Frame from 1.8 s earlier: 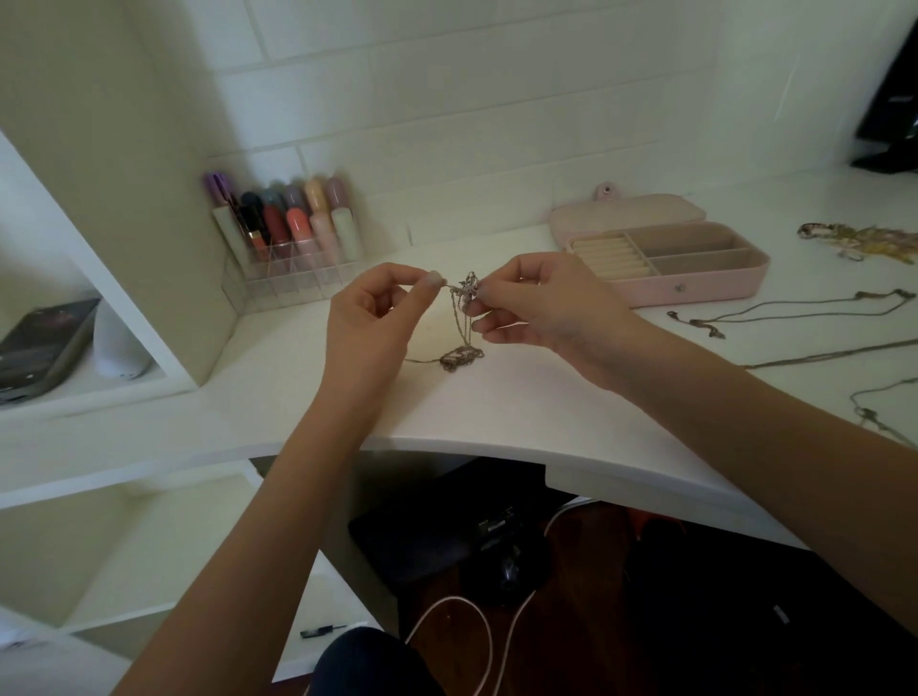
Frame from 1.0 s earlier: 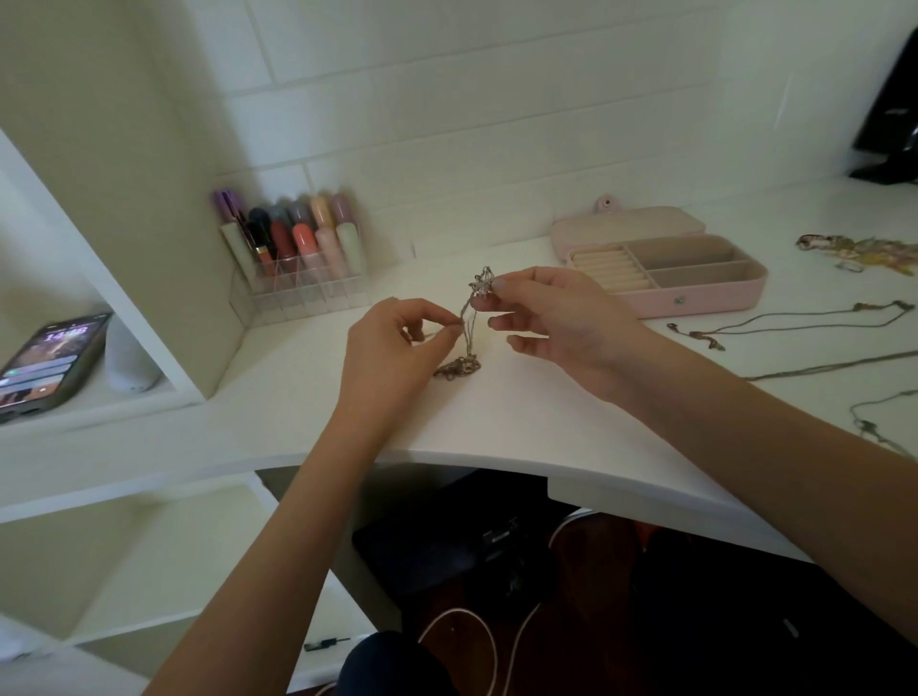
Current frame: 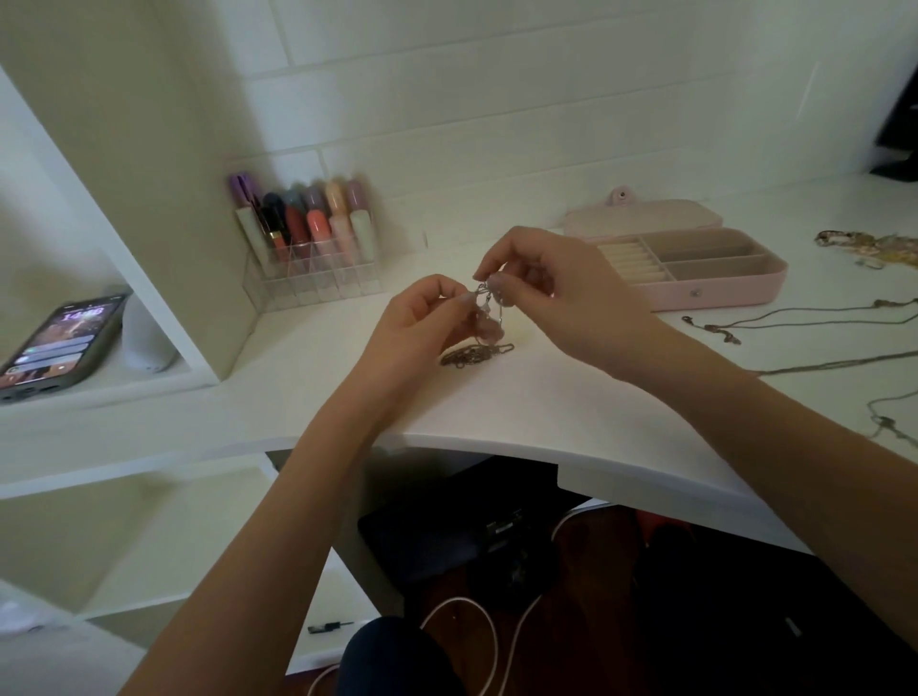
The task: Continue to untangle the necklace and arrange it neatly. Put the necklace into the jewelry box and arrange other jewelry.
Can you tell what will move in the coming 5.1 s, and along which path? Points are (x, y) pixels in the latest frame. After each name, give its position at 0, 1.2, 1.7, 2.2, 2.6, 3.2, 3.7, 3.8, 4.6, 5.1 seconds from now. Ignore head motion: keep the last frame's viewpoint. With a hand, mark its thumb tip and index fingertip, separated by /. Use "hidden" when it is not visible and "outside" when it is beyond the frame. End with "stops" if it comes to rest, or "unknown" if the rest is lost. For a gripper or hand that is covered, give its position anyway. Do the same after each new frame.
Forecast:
long silver necklace with star pendant: (482, 319) (516, 262) (507, 288) (483, 337) (481, 349) (467, 343) (459, 344) (461, 342) (480, 330) (480, 330)
left hand: (468, 297)/(476, 310) (402, 288)/(406, 275) (384, 317)/(405, 302) (363, 333)/(356, 305) (345, 353)/(375, 322) (343, 356)/(363, 339) (424, 393)/(410, 321) (428, 395)/(406, 313) (709, 288)/(731, 235) (764, 283)/(783, 271)
right hand: (495, 277)/(481, 278) (633, 198)/(618, 197) (633, 221)/(619, 224) (600, 307)/(601, 311) (598, 325)/(601, 325) (574, 336)/(583, 327) (552, 338)/(550, 332) (551, 321)/(548, 318) (845, 271)/(845, 265) outside/(893, 281)

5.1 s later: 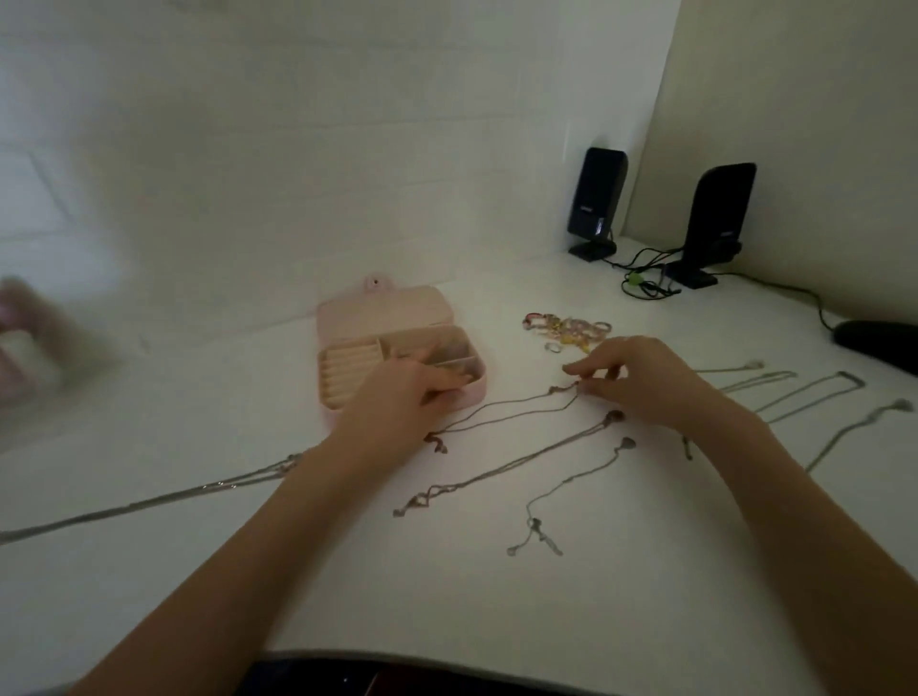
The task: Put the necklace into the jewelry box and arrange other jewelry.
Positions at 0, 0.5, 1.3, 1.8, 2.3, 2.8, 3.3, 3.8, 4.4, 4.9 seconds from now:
short rose-gold chain with small charms: (502, 409) (500, 409) (469, 335) (394, 332) (378, 364) (384, 365) (408, 334) (429, 348) (436, 343) (436, 352)
left hand: (467, 387)/(482, 372) (462, 383)/(472, 371) (473, 359)/(506, 371) (378, 273)/(406, 252) (363, 267)/(388, 244) (380, 279)/(411, 270) (377, 302)/(398, 296) (414, 355)/(423, 362) (413, 341)/(431, 343) (434, 350)/(430, 330)
right hand: (577, 383)/(561, 368) (554, 391)/(553, 380) (502, 263)/(495, 252) (455, 292)/(442, 283) (384, 353)/(395, 341) (390, 352)/(390, 358) (427, 322)/(436, 314) (443, 313)/(452, 305) (440, 296)/(452, 284) (436, 324)/(449, 309)

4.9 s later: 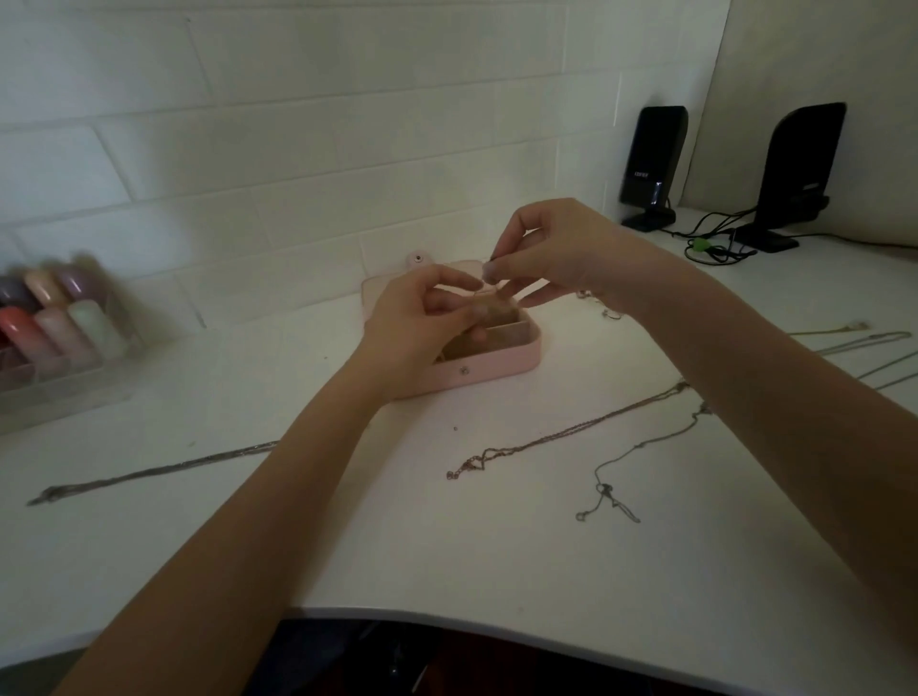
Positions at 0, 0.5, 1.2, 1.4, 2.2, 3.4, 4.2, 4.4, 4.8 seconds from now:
gold necklace with pearl-like pendant: (818, 332) (818, 332) (818, 332) (818, 332) (727, 289) (512, 255) (513, 330) (512, 356) (513, 358)
left hand: (484, 308)/(479, 290) (466, 321)/(476, 321) (503, 360)/(523, 344) (531, 366)/(538, 352) (700, 289)/(688, 262) (514, 325)/(517, 334) (493, 335)/(495, 334) (454, 341)/(462, 332) (473, 362)/(473, 357)
right hand: (487, 280)/(500, 262) (512, 306)/(511, 299) (760, 264)/(743, 263) (878, 310)/(866, 292) (727, 231)/(716, 222) (515, 194)/(507, 187) (527, 331)/(520, 327) (528, 348)/(523, 343) (531, 349)/(533, 346)

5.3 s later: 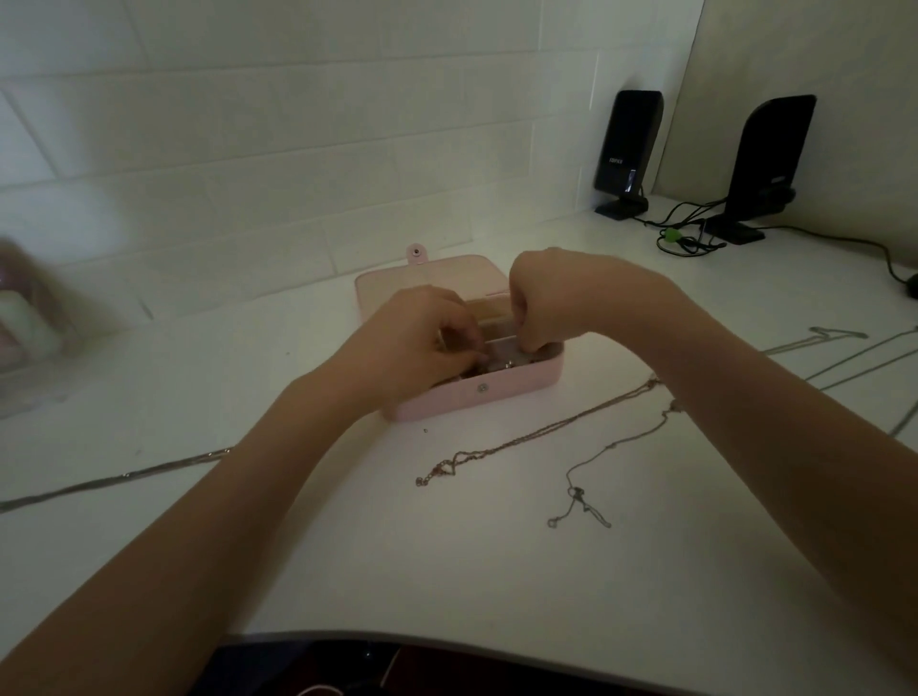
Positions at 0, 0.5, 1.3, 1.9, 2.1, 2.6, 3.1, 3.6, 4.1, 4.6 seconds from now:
gold necklace with pearl-like pendant: (496, 366) (502, 363) (527, 360) stops
rose-gold necklace with round pendant: (545, 429) (545, 429) (545, 429) (537, 432) (539, 431) (515, 286) (515, 303) (544, 339) (548, 338) (506, 302)
left hand: (475, 355)/(478, 352) (504, 355)/(485, 371) (498, 332)/(491, 347) (533, 343)/(541, 341) (538, 340)/(545, 291) (471, 302)/(484, 313) (454, 272)/(457, 278) (477, 326)/(474, 337) (470, 332)/(461, 341) (529, 350)/(525, 315)
right hand: (522, 345)/(526, 323) (508, 351)/(522, 326) (614, 297)/(629, 295) (613, 376)/(616, 358) (593, 328)/(589, 306) (589, 209)/(593, 196) (545, 258)/(546, 249) (539, 259)/(542, 249) (518, 277)/(521, 265) (504, 273)/(515, 258)

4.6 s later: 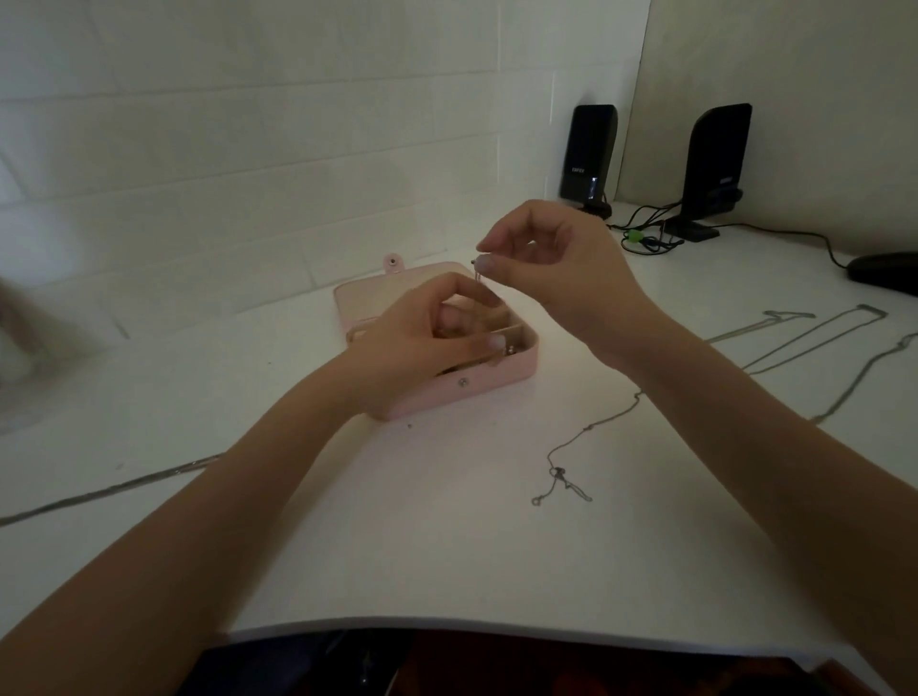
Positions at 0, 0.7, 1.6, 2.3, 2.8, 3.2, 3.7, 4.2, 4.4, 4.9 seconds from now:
rose-gold necklace with round pendant: (479, 294) (478, 353) hidden hidden hidden hidden hidden hidden hidden hidden
thin silver bracelet with round charm: (577, 436) (577, 436) (589, 430) (503, 304) (503, 307) (538, 347) (513, 304) (494, 288) (492, 291) (497, 314)
left hand: (505, 341)/(499, 309) (453, 336)/(468, 335) (519, 331)/(528, 315) (464, 293)/(483, 300) (413, 273)/(426, 280) (460, 317)/(470, 323) (498, 317)/(506, 285) (468, 294)/(477, 290) (461, 296)/(470, 291) (455, 321)/(474, 316)
right hand: (476, 268)/(486, 253) (510, 345)/(503, 340) (622, 364)/(622, 361) (541, 264)/(555, 262) (545, 260)/(558, 257) (540, 268)/(554, 266) (517, 273)/(530, 263) (512, 285)/(511, 271) (518, 285)/(508, 269) (511, 290)/(511, 274)

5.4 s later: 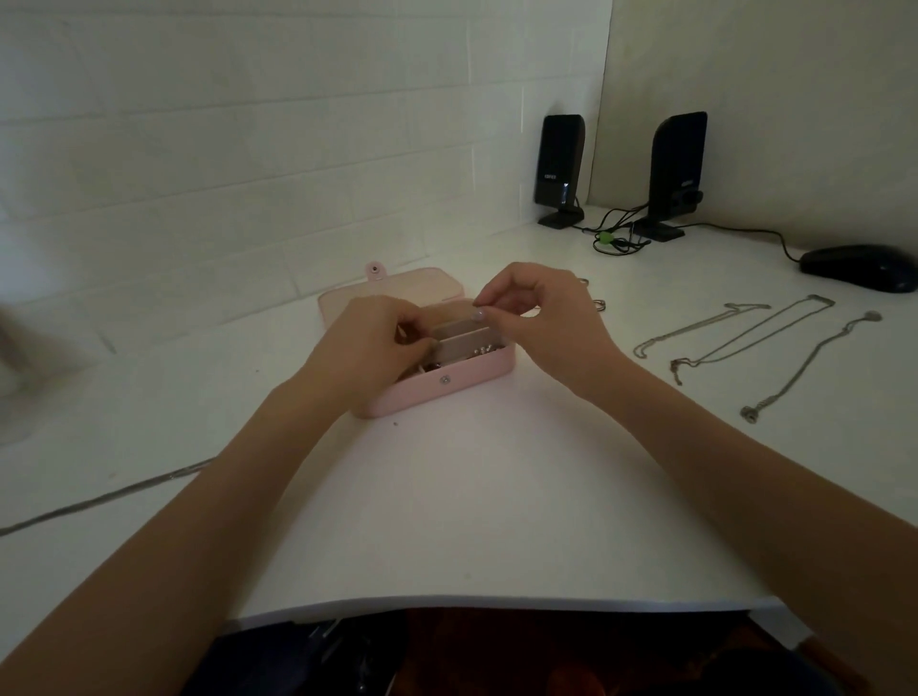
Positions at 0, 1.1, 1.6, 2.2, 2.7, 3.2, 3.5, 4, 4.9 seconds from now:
fine pale silver chain: (699, 324) (699, 324) (699, 324) (704, 324) (680, 286) (612, 265) (562, 288) (585, 320) (572, 303)
left hand: (429, 338)/(426, 341) (444, 340)/(466, 335) (509, 363)/(507, 367) (548, 381)/(555, 377) (630, 300)/(614, 273) (524, 266)/(537, 284) (484, 291)/(496, 285) (509, 335)/(526, 322) (519, 346)/(522, 343)
right hand: (474, 315)/(479, 309) (492, 328)/(487, 327) (686, 266)/(672, 252) (728, 308)/(730, 307) (631, 229)/(623, 211) (608, 269)/(576, 275) (586, 317)/(568, 333) (599, 306)/(579, 321) (575, 292)/(564, 293)

